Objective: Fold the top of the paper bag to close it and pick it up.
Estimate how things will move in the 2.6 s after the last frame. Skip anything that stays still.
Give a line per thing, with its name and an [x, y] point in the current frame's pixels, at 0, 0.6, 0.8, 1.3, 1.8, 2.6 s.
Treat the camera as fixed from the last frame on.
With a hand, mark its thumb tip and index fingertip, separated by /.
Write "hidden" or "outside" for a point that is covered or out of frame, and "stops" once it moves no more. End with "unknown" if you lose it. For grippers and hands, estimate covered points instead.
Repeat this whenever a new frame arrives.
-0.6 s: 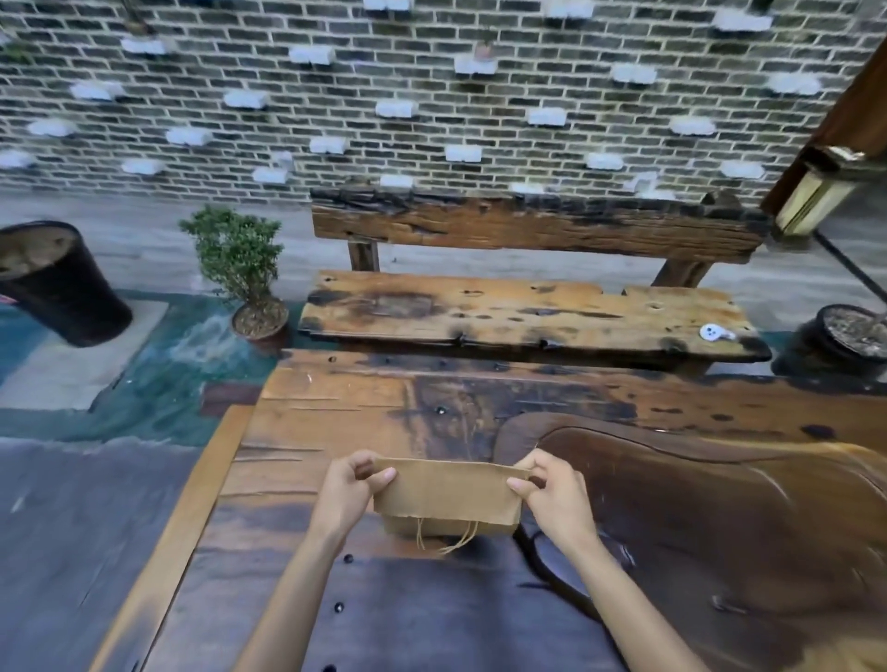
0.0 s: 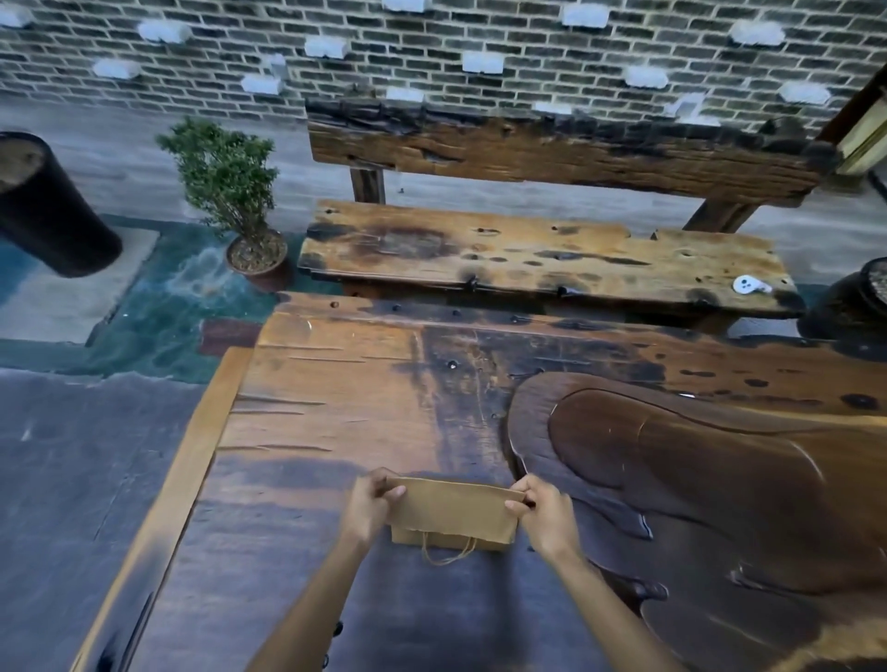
brown paper bag: [455, 513] [449, 524] [447, 524] [448, 526] [449, 528] [448, 540]
left hand: [398, 494]/[399, 499] [417, 509]/[414, 485] [435, 505]/[436, 487] [440, 505]/[437, 501] [421, 509]/[427, 512] [410, 521]/[414, 515]
right hand: [509, 509]/[515, 509] [495, 519]/[485, 492] [462, 513]/[457, 510] [465, 507]/[470, 507] [485, 511]/[474, 500] [496, 521]/[494, 514]

